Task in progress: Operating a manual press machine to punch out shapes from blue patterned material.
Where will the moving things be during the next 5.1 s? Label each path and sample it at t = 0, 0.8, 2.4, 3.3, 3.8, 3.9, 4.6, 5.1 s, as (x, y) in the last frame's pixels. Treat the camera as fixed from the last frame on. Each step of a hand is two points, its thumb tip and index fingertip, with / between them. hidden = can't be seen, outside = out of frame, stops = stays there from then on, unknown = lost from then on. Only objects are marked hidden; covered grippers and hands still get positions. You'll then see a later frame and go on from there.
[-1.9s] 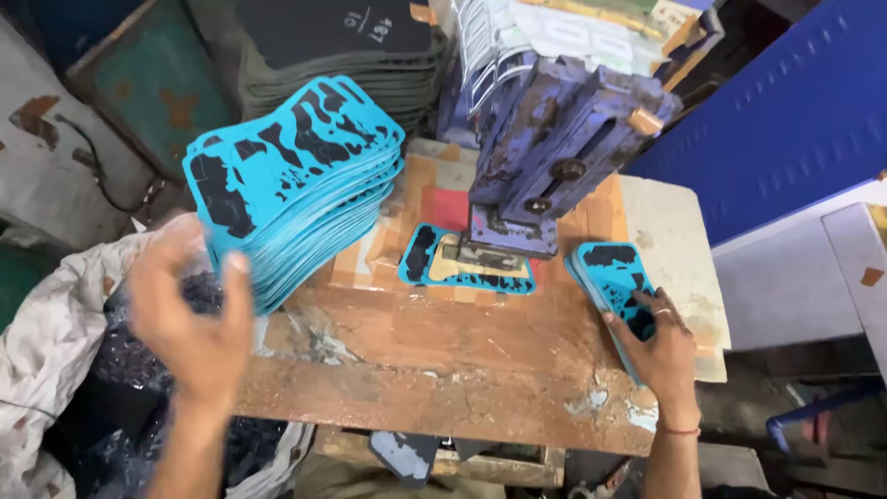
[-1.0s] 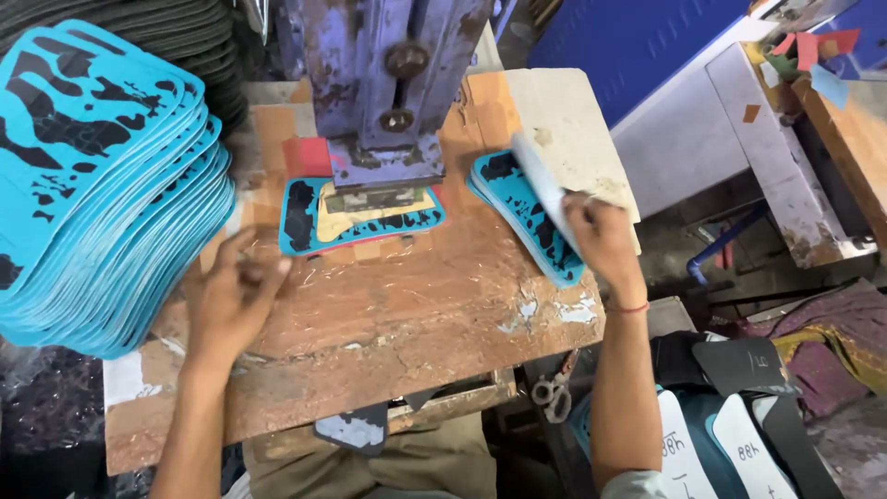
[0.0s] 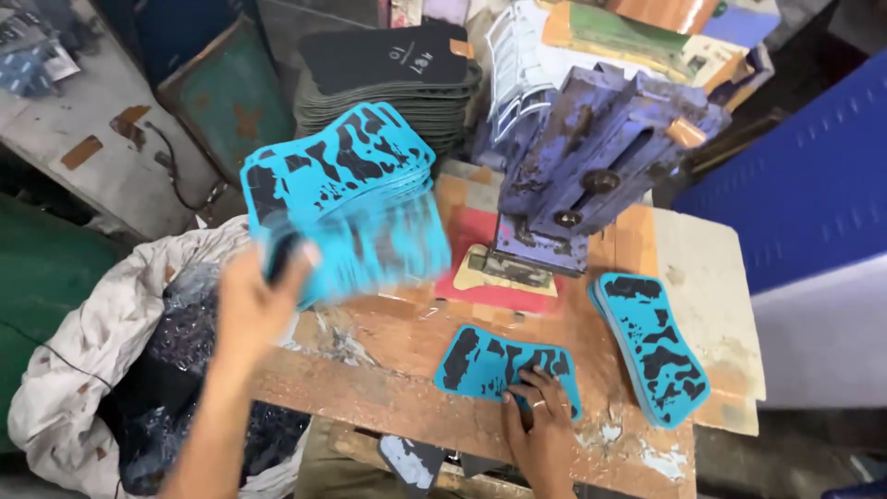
small stack of blue patterned pieces: (647, 349) (647, 349) hidden (466, 395) (513, 433) (522, 448) (521, 480) (487, 446)
blue and black patterned piece: (356, 249) (358, 163) stops
left hand: (316, 251)/(310, 227) (467, 451)/(469, 441) (435, 405)/(432, 356) (464, 422)/(480, 357) (482, 455)/(483, 394) (484, 459)/(477, 388) outside/(505, 431) (449, 432)/(443, 373)
right hand: (508, 396)/(515, 389) (484, 431)/(483, 413) unknown

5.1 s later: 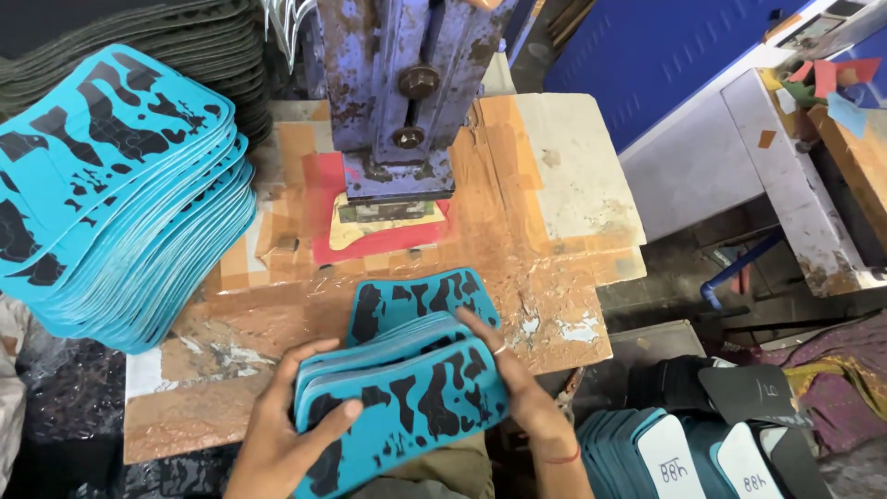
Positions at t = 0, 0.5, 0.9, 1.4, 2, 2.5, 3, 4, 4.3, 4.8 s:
small stack of blue patterned pieces: (402, 399) (398, 427) (436, 369) (430, 324) (416, 326) (414, 317) (547, 241) stops
blue and black patterned piece: hidden hidden hidden hidden hidden hidden hidden (402, 325) (371, 233) (375, 226)
left hand: (354, 406)/(335, 346) (330, 399)/(374, 324) (340, 359)/(360, 308) (401, 332)/(352, 267) (389, 355)/(353, 300) (398, 356)/(359, 283) (319, 358)/(289, 307) (280, 334)/(253, 303) (296, 276)/(293, 226) (290, 297)/(284, 267)
right hand: (514, 358)/(458, 313) (476, 399)/(413, 358) (502, 357)/(484, 303) (463, 320)/(487, 282) (455, 354)/(479, 293) (437, 347)/(461, 287) (579, 250)/(597, 243) (360, 405)/(376, 345) (331, 313)/(337, 253) (361, 351)/(367, 292)

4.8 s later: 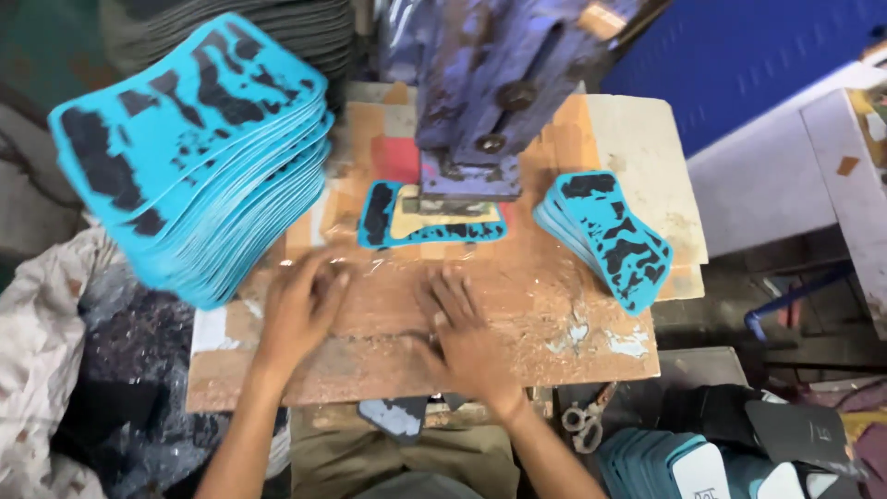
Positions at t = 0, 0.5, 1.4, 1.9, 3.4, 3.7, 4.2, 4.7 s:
blue and black patterned piece: (431, 218) (431, 218) (431, 218) (433, 222) (334, 346) (323, 347) (170, 134) (210, 105)
blue and black patterned piece: (613, 238) (613, 238) (465, 288) (450, 298) (418, 226) stops
left hand: (344, 276)/(341, 246) (332, 316)/(321, 296) (324, 292)/(307, 265) (382, 225)/(363, 237) (299, 341)/(290, 341) (294, 346)/(286, 340) (97, 160)/(28, 113) (215, 214)/(126, 84)
right hand: (407, 336)/(418, 279) (506, 309)/(534, 275) (448, 324)/(459, 303) (408, 354)/(428, 309) (346, 292)/(360, 237) (365, 317)/(380, 262) (434, 375)/(438, 331) (600, 243)/(614, 226)

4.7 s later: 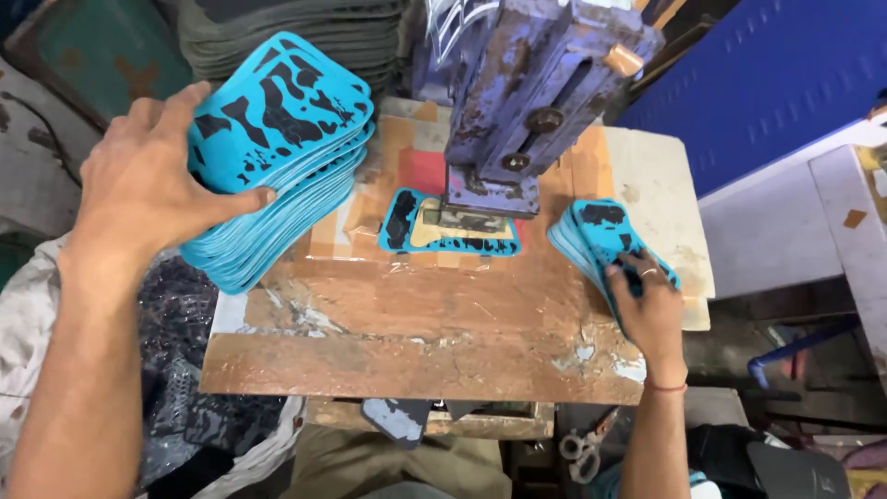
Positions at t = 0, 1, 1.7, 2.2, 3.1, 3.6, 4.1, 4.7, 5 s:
blue and black patterned piece: (270, 114) (243, 144) (243, 144) (243, 144) hidden hidden hidden hidden hidden
blue and black patterned piece: (449, 230) (464, 238) (327, 345) (328, 350) (240, 117) stops
blue and black patterned piece: (621, 258) (480, 312) (440, 231) (459, 217) (459, 217) (459, 217) (459, 217) (455, 230) (388, 253)
blue and black patterned piece: hidden (620, 268) (620, 268) (620, 268) (620, 268) (625, 253) (620, 246) (489, 321) (480, 304)
left hand: (262, 211)/(202, 90) (411, 252)/(395, 257) (289, 344)/(283, 349) (288, 348)/(283, 350) unknown
right hand: (613, 271)/(627, 256) (428, 363)/(445, 328) (372, 293)/(391, 243) (421, 371)/(434, 327) (591, 246)/(608, 229) (597, 276)/(616, 263) (607, 261)/(612, 252) (476, 336)/(487, 329) (417, 368)/(440, 312)

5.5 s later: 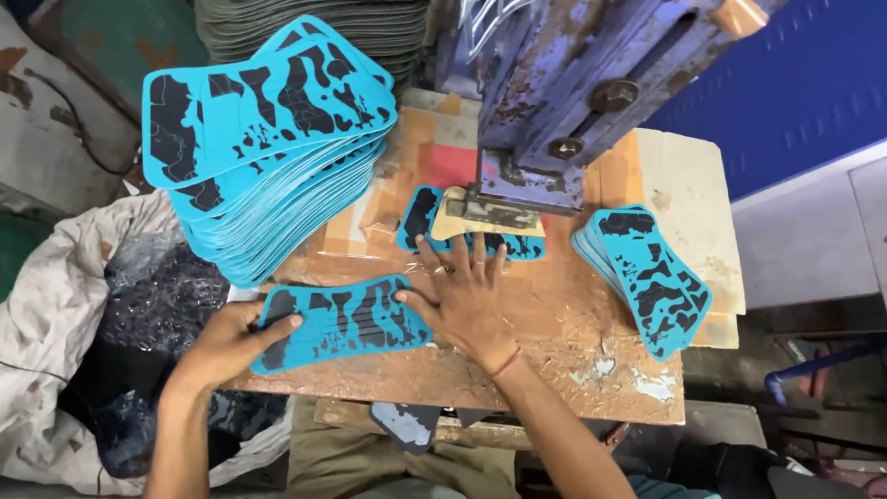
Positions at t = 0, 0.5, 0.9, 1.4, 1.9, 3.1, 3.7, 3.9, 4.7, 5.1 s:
blue and black patterned piece: (341, 323) (348, 322) (247, 84) (272, 93) (272, 93) (272, 93) (272, 93) (272, 93) hidden hidden
blue and black patterned piece: (470, 230) (475, 229) (475, 229) (475, 229) (475, 229) (327, 335) (320, 345) (319, 341) (270, 73) (264, 90)
blue and black patterned piece: (651, 276) (651, 276) (651, 276) (715, 261) (669, 265) (476, 224) stops
blue and black patterned piece: hidden hidden hidden hidden hidden (566, 306) (567, 304) (565, 332) (509, 315) (507, 314)
left hand: (298, 322)/(299, 324) (309, 333)/(306, 323) (181, 92)/(142, 38) (348, 290)/(337, 274) (369, 293)/(361, 272) (295, 322)/(296, 318) (293, 332)/(282, 341) (285, 330)/(282, 326) (175, 67)/outside (367, 299)/(362, 277)
right hand: (399, 295)/(418, 239) (428, 325)/(444, 275) (446, 363)/(457, 322) (623, 280)/(656, 256) (649, 274)/(659, 258) (400, 286)/(425, 230) (545, 341)/(609, 309) (548, 358)/(592, 332) (499, 343)/(514, 324) (466, 344)/(478, 319)

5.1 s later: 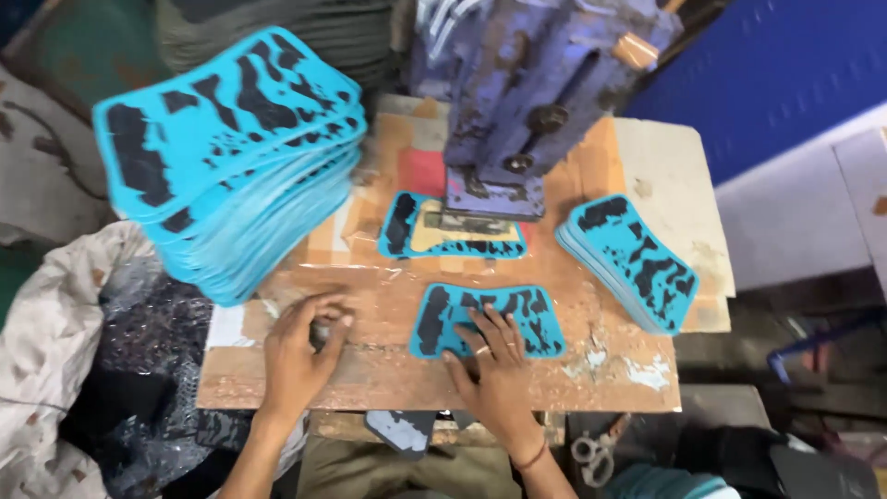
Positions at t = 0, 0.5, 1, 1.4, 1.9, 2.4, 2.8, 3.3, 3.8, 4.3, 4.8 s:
blue and black patterned piece: (452, 233) (451, 233) (320, 336) (338, 347) (343, 350) (349, 343) (215, 96) (221, 118) stops
blue and black patterned piece: (486, 322) (483, 329) (481, 311) (448, 236) (447, 238) (446, 231) (446, 231) (446, 231) (446, 231) (455, 233) (281, 362)
blue and black patterned piece: (635, 259) (635, 259) (635, 259) (635, 259) (635, 259) (635, 259) (635, 259) (605, 246) (500, 312) (480, 315) (451, 256)
left hand: (346, 318)/(339, 297) (383, 241)/(359, 215) (266, 350)/(257, 343) (299, 349)/(296, 351) (304, 344)/(296, 353) (304, 348)/(292, 351) (134, 100)/(120, 85) (319, 322)/(313, 297) (342, 313)/(328, 281) (411, 229)/(403, 235) (247, 373)/(243, 378)
right hand: (450, 355)/(459, 329) (445, 363)/(455, 336) (417, 395)/(438, 329) (395, 294)/(403, 237) (388, 303)/(404, 253) (420, 338)/(430, 292) (438, 354)/(445, 316) (598, 274)/(623, 244) (486, 353)/(497, 325) (448, 353)/(457, 328) (399, 328)/(411, 268)

